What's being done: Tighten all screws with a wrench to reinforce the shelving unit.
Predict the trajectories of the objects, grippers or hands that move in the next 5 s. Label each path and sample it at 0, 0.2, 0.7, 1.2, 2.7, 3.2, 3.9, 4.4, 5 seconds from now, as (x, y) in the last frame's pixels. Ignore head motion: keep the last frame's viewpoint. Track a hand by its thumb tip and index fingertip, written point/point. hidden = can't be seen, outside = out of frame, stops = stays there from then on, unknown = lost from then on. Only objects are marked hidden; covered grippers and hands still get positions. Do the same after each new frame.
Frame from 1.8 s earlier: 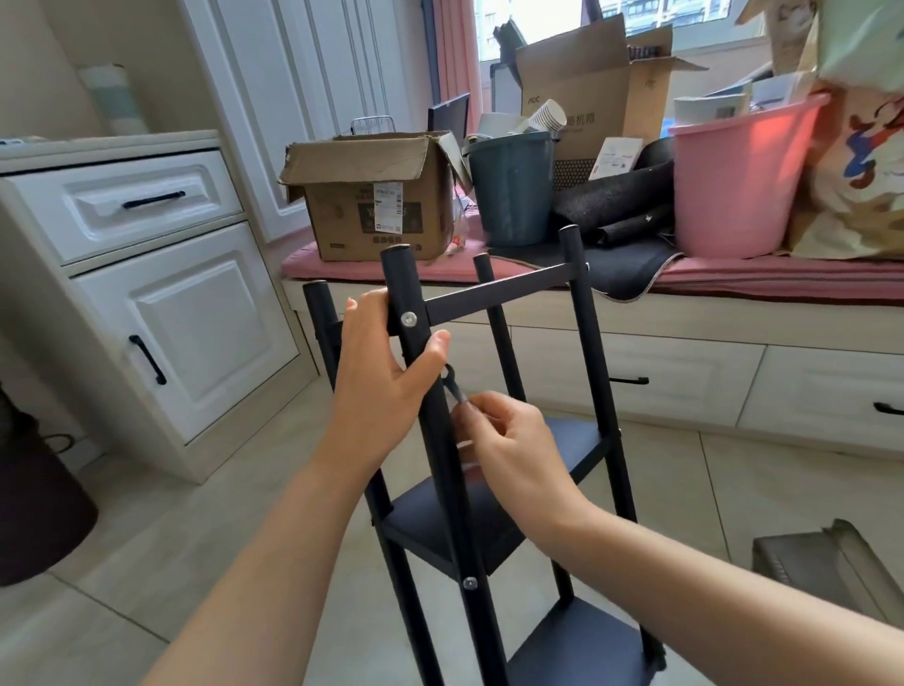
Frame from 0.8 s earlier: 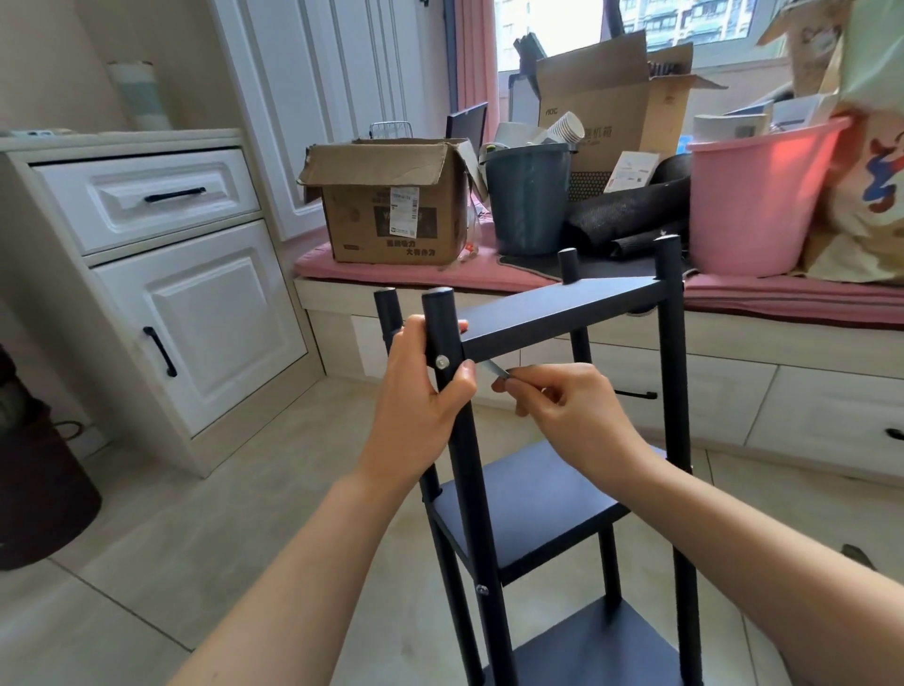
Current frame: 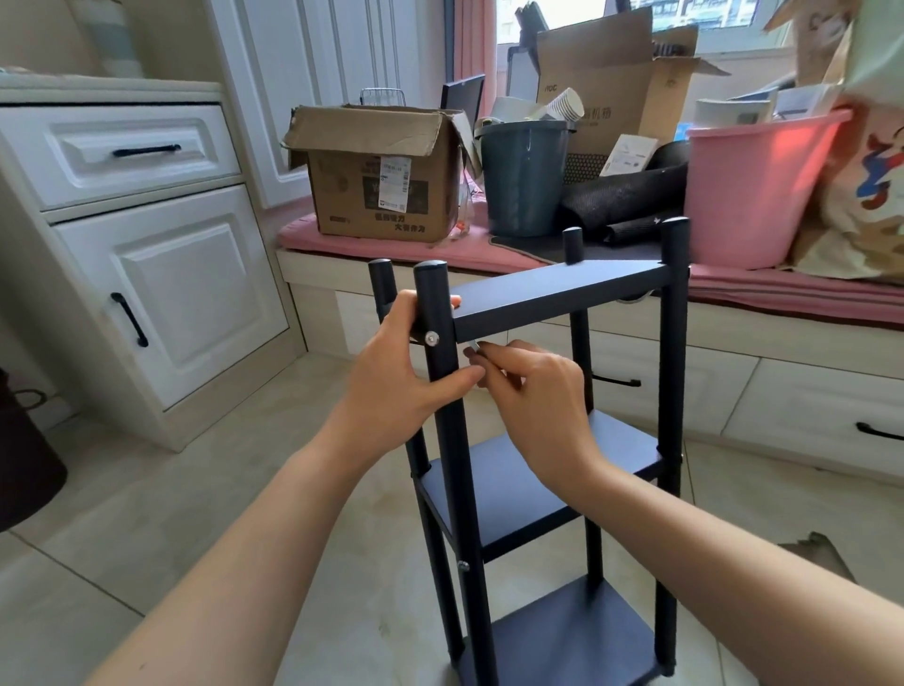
small silver wrench: (477, 351) (471, 347) (458, 345) (461, 341) (466, 342) (470, 344) (476, 348) (469, 347) hidden
left hand: (481, 365)/(454, 306) (477, 365)/(453, 307) (470, 366)/(450, 303) (470, 363)/(450, 300) (472, 366)/(453, 301) (473, 370)/(452, 303) (451, 326)/(453, 310) stops
right hand: (478, 356)/(466, 360) (472, 359)/(463, 359) (456, 354)/(446, 354) (466, 354)/(453, 352) (466, 343)/(461, 357) (450, 363)/(420, 380) (495, 356)/(473, 362) (474, 357)/(463, 357) (453, 353)/(449, 352)

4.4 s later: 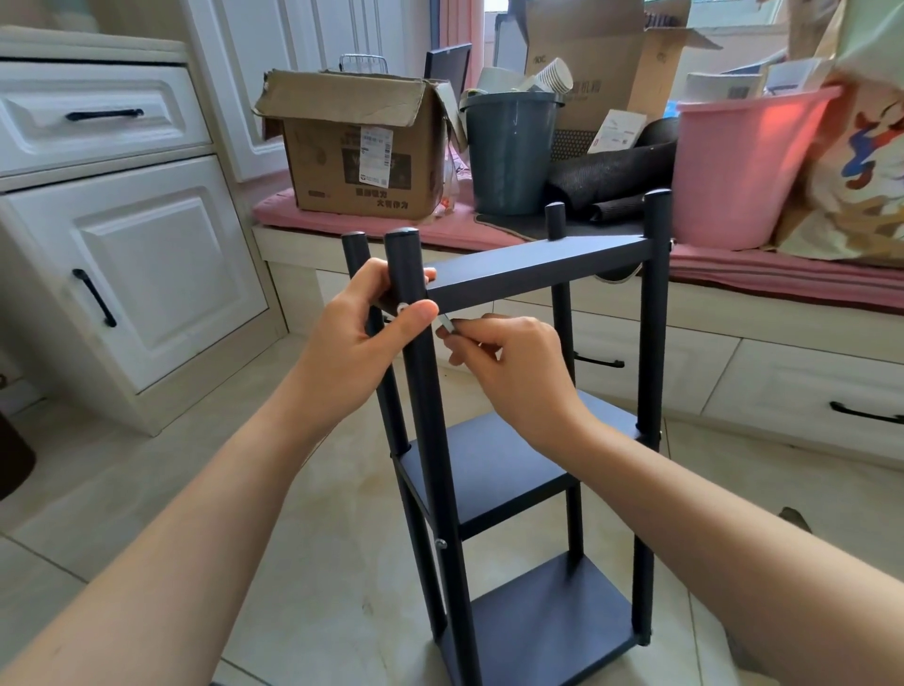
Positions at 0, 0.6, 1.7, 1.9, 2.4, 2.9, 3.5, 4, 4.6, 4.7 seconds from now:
black three-tier shelving unit: (511, 460) (513, 454) (510, 442) (510, 434) (486, 428) (457, 429) stops
small silver wrench: (448, 324) hidden (474, 429) (483, 453) (498, 491) (450, 490) (428, 484) (429, 480) (421, 477) (418, 475)
left hand: (431, 301)/(433, 281) (430, 301)/(435, 280) (464, 370)/(396, 298) (443, 387)/(431, 372) (435, 359)/(420, 357) (397, 365)/(382, 354) (380, 370)/(367, 362) stops
right hand: (453, 334)/(442, 335) (431, 331)/(427, 330) (482, 445)/(475, 462) (492, 471)/(487, 488) (508, 500)/(500, 512) (461, 499)/(461, 511) (442, 488)/(431, 497) (433, 487)/(424, 486) (421, 486)/(418, 489) (419, 483)/(418, 488)

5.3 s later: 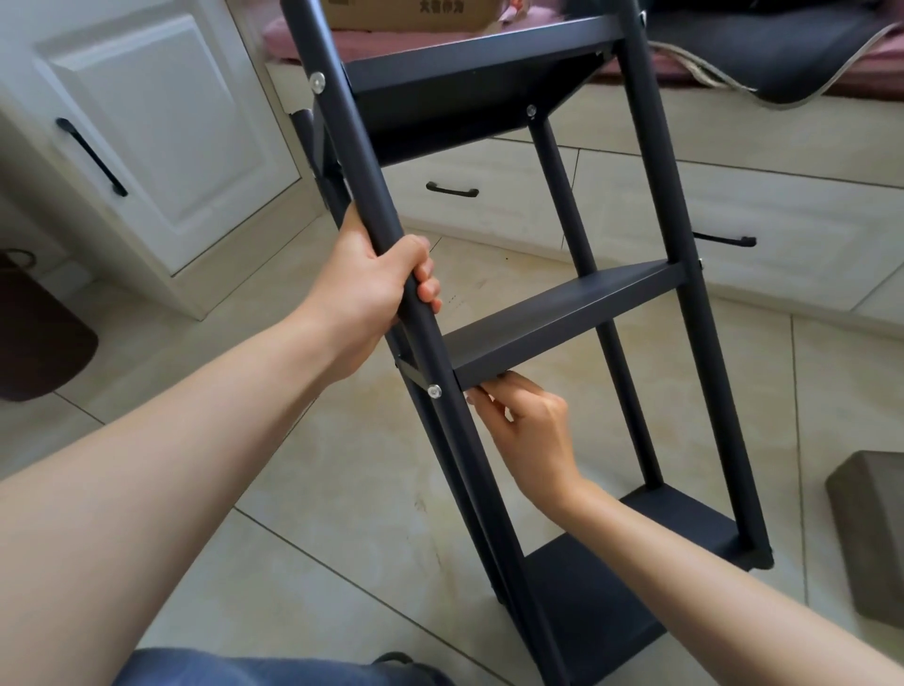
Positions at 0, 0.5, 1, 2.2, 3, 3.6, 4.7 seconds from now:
black three-tier shelving unit: (544, 322) (558, 326) (560, 329) (557, 324) (555, 330) (554, 330) (562, 332)
small silver wrench: (482, 389) (499, 391) (502, 393) hidden (501, 402) (491, 397) (483, 399)
right hand: (475, 386)/(470, 384) (513, 402)/(499, 416) (517, 399)/(506, 419) (464, 395)/(462, 414) (514, 415)/(502, 423) (494, 407)/(488, 424) (487, 407)/(479, 420)

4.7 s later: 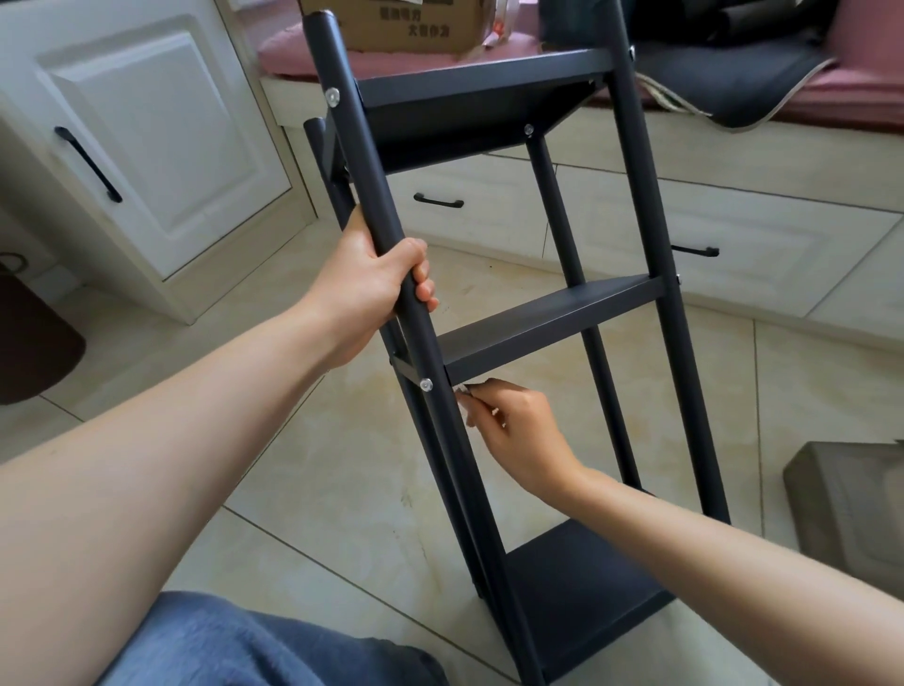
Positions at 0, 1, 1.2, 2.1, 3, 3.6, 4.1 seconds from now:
black three-tier shelving unit: (534, 325) (533, 316) (541, 309) (599, 290) (519, 308) (517, 320) (517, 324)
small silver wrench: (465, 389) (624, 349) (679, 323) (753, 288) (558, 401) (496, 389) (492, 380)
left hand: (422, 244)/(408, 230) (639, 91)/(576, 69) (609, 134)/(586, 50) (525, 145)/(506, 184) (448, 158)/(439, 184) (439, 194)/(436, 207) (436, 194)/(438, 208)
right hand: (468, 395)/(461, 409) (623, 391)/(591, 400) (676, 362)/(657, 362) (738, 316)/(720, 327) (556, 417)/(536, 434) (523, 406)/(494, 428) (508, 399)/(486, 412)

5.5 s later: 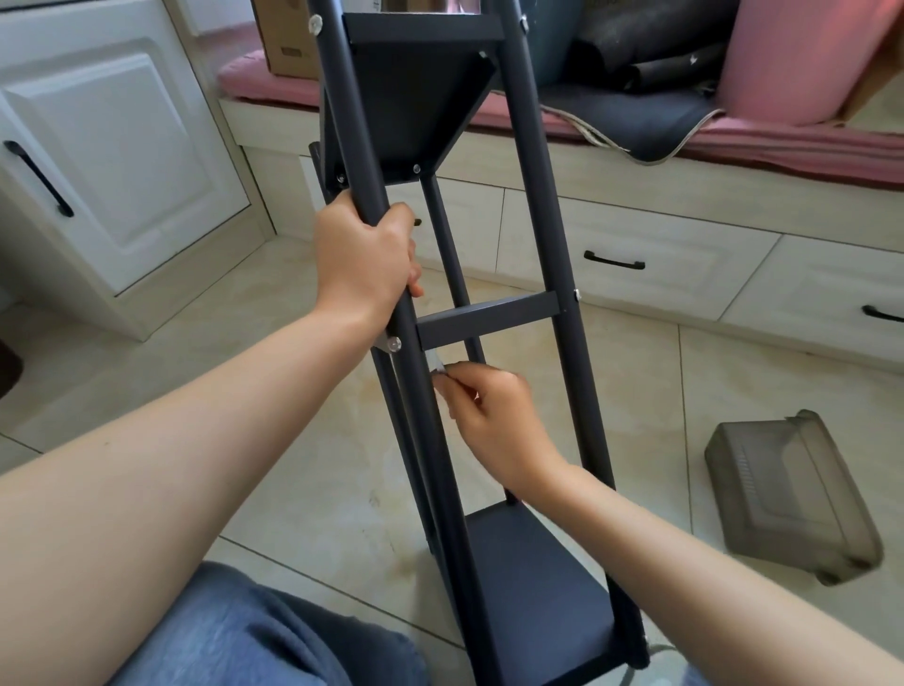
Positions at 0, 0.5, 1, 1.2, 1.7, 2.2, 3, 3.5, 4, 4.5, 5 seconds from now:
black three-tier shelving unit: (473, 322) (473, 320) (469, 319) (467, 318) (472, 320) (471, 320) (465, 317) (481, 321) (485, 323) (497, 326) (527, 334)
small silver wrench: (436, 365) (453, 350) (441, 357) (435, 358) (428, 356) (448, 354) (441, 356) (438, 360) (462, 370) (488, 380) (572, 392)
left hand: (400, 210)/(399, 217) (390, 207)/(391, 215) (386, 205)/(386, 212) (387, 205)/(387, 213) (391, 209)/(392, 216) (388, 210)/(390, 218) (381, 212)/(382, 218) (402, 206)/(402, 213) (408, 206)/(408, 213) (434, 199)/(434, 215) (540, 191)/(529, 199)
right hand: (443, 376)/(441, 408) (474, 356)/(453, 373) (453, 368)/(433, 372) (444, 372)/(428, 377) (419, 365)/(417, 381) (458, 368)/(443, 370) (455, 366)/(436, 370) (438, 365)/(448, 395) (426, 366)/(423, 375) (490, 398)/(480, 428) (572, 416)/(562, 434)

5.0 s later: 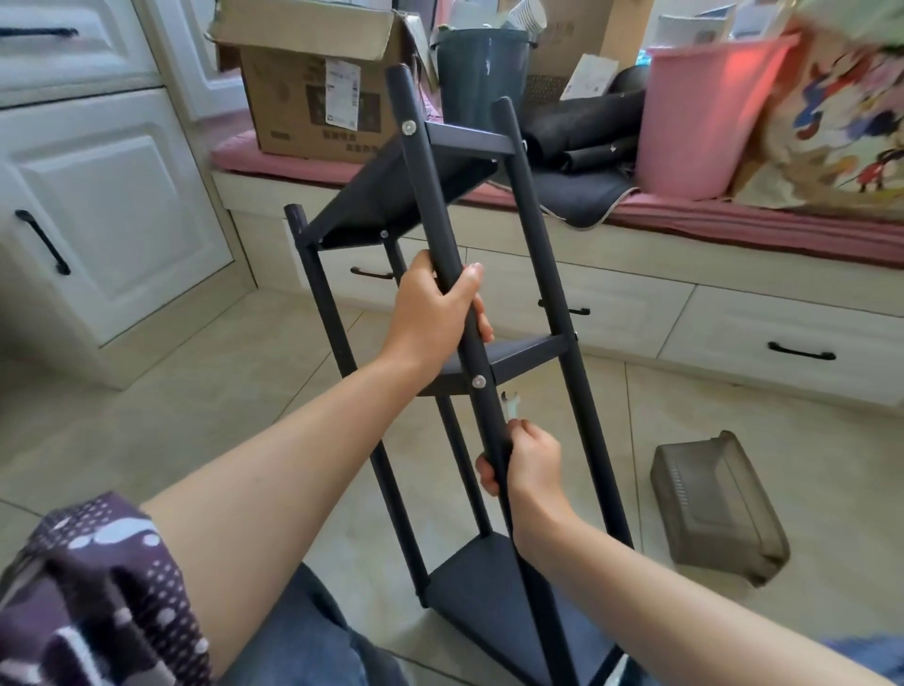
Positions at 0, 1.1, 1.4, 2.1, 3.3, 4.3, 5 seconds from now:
black three-tier shelving unit: (473, 365) (468, 352) (485, 354) (455, 376) (488, 369) (486, 366) (483, 363)
small silver wrench: (511, 410) hidden hidden (580, 386) (435, 448) (425, 411) (413, 404)
left hand: (476, 262)/(469, 267) (344, 310)/(307, 305) (370, 309)/(368, 317) (371, 292)/(359, 305) (429, 273)/(415, 294) (413, 282)/(404, 298) (410, 282)/(403, 295)
right hand: (513, 430)/(504, 443) (584, 400)/(590, 398) (602, 404)/(606, 402) (584, 402)/(569, 411) (444, 460)/(427, 463) (429, 418)/(413, 424) (409, 406)/(407, 427)

